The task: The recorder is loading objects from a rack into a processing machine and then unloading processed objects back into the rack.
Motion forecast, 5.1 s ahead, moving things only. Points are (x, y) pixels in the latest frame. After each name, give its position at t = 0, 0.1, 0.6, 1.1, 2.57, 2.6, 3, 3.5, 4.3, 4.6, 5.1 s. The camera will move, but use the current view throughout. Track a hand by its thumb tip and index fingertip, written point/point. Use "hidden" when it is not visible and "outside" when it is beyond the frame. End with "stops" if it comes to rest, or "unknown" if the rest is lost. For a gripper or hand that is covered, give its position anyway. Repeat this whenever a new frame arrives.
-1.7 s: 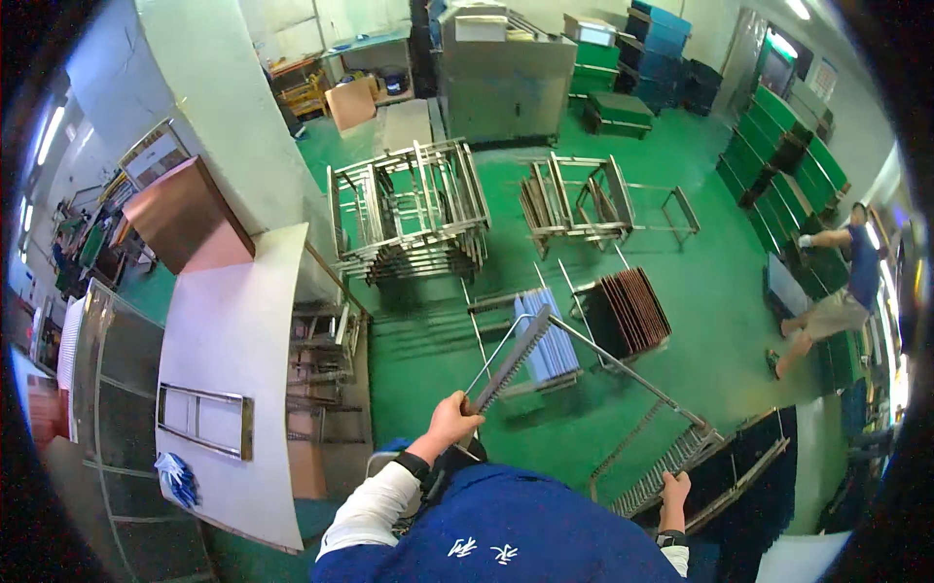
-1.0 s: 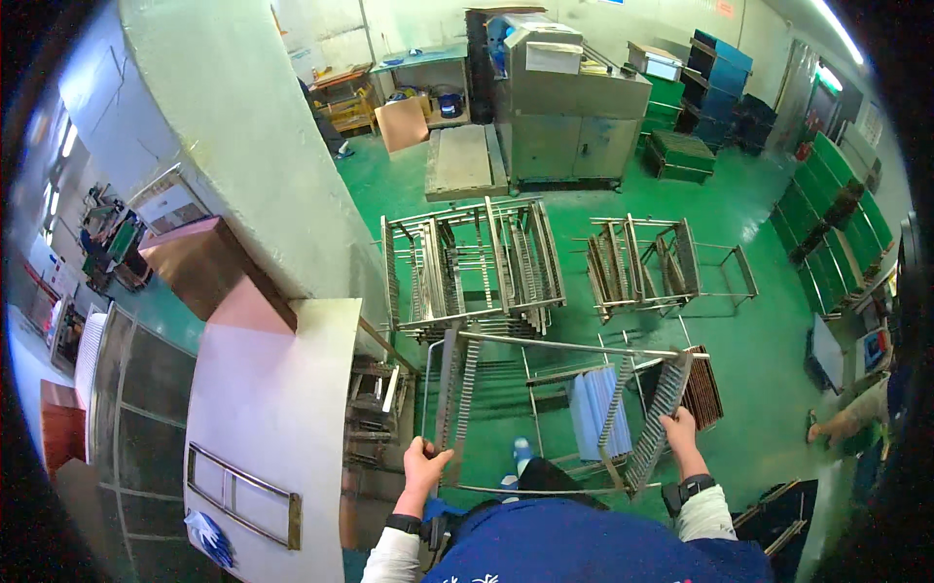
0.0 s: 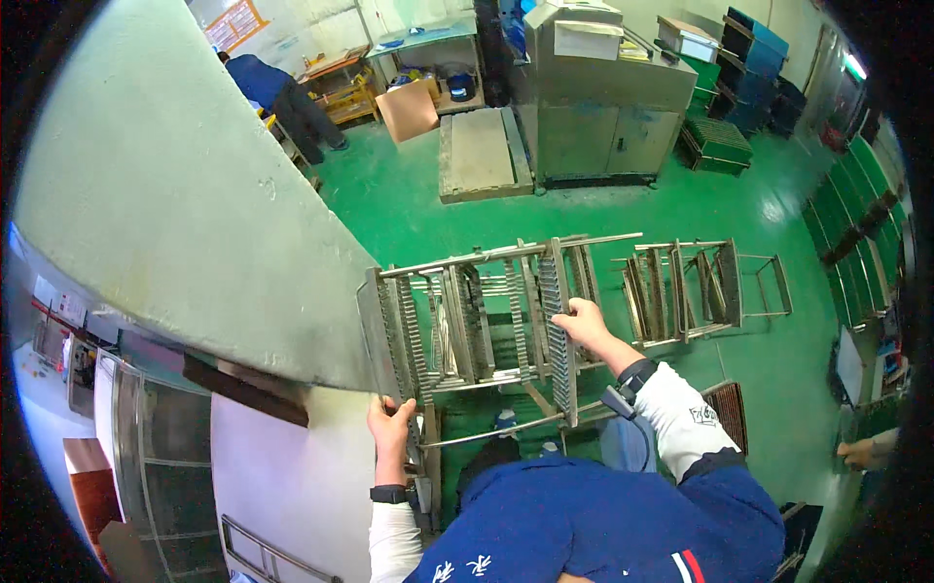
empty slotted metal rack: (474, 338) (471, 326) (477, 325) (473, 321) (552, 302) stops
left hand: (413, 402)/(394, 408) (405, 385)/(388, 390) (424, 376)/(410, 373) (418, 365)/(401, 351) (511, 422)/(511, 417) (519, 430)/(518, 426) (564, 432)/(561, 430) (614, 444)/(610, 443) (599, 459)/(603, 452) (621, 498)/(616, 494) (600, 482)/(595, 478)
right hand: (555, 319)/(567, 321) (545, 305)/(559, 307) (533, 312)/(543, 306) (536, 338)/(545, 338) (592, 543)/(587, 547) (592, 548)/(587, 552) (569, 575)/(561, 575) (564, 572)/(556, 571) (572, 575)/(565, 575) outside (592, 577)/(586, 577)

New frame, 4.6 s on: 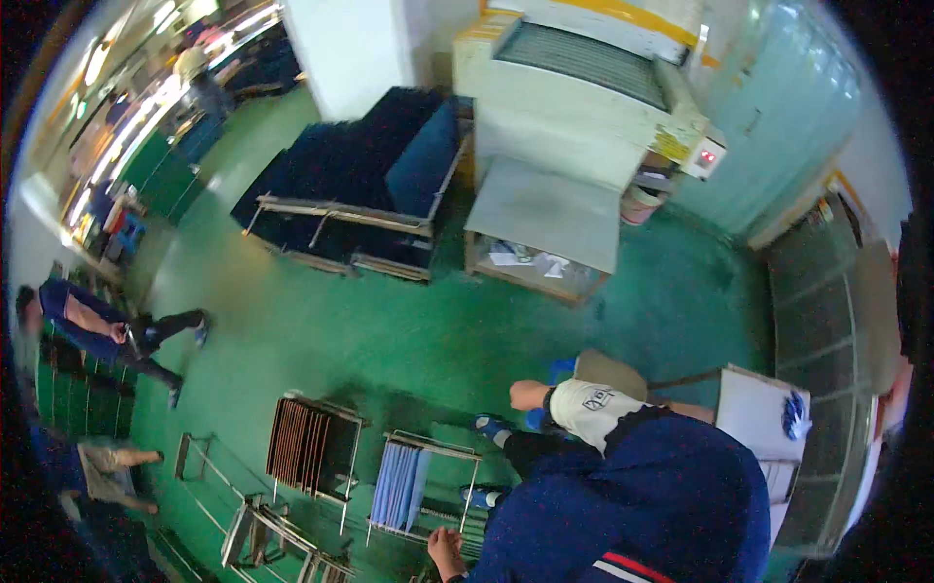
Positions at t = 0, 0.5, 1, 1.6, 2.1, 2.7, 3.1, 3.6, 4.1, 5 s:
metal rack of light blue panels: (414, 490) (414, 490) (414, 490) (414, 490) (414, 490) (411, 487) (409, 489) (407, 458) (477, 370) (566, 291)
left hand: (443, 525)/(446, 526) (455, 536)/(458, 536) (458, 544)/(463, 545) (444, 540)/(449, 543) (417, 535)/(424, 540) (394, 535)/(406, 539) (390, 541)/(403, 535) (385, 518)/(397, 518) (401, 425)/(414, 428) (462, 258)/(463, 265)
right hand: (519, 407)/(523, 404) (498, 424)/(503, 421) (470, 453)/(473, 450) (453, 460)/(464, 451) (433, 456)/(442, 443) (424, 445)/(430, 425) (415, 450)/(421, 434) (418, 401)/(427, 394) (539, 300)/(536, 308) (660, 309)/(649, 310)

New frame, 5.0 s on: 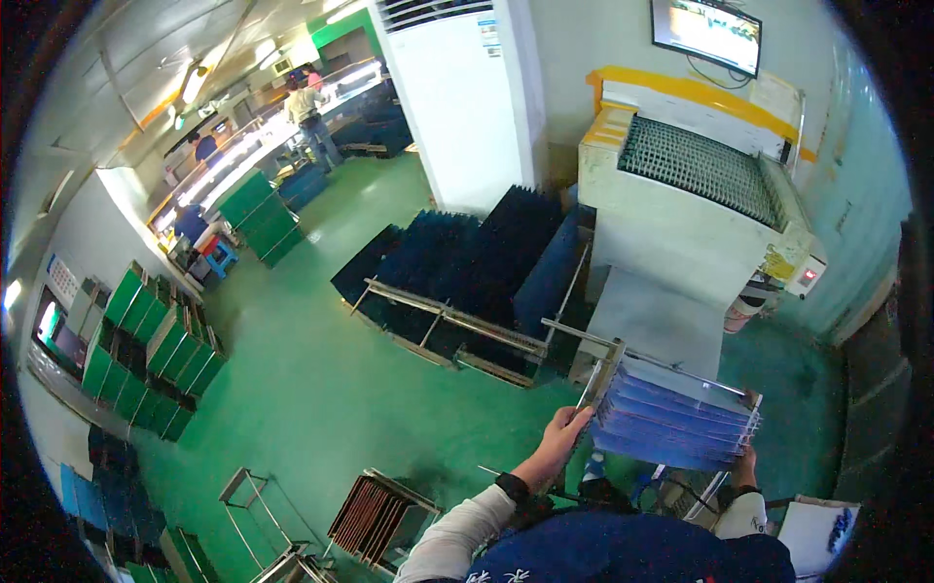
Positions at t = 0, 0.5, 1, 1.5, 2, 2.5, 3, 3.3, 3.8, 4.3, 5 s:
metal rack of light blue panels: (668, 430) (700, 394) (699, 369) (673, 323) (670, 305) (679, 294) stops
left hand: (587, 410)/(584, 411) (645, 344)/(642, 350) (652, 311)/(650, 321) (627, 274)/(625, 288) (618, 286)/(613, 291) (605, 311)/(600, 318) (595, 326)/(589, 333) (597, 331)/(590, 336) (595, 335)/(590, 340) (584, 350)/(577, 352) (591, 355)/(590, 353)
right hand: (746, 440)/(736, 439) (756, 418)/(750, 416) (754, 396)/(749, 399) (734, 343)/(730, 352) (724, 338)/(724, 342) (707, 303)/(708, 293) (696, 308)/(697, 304) (693, 315)/(691, 314) stops

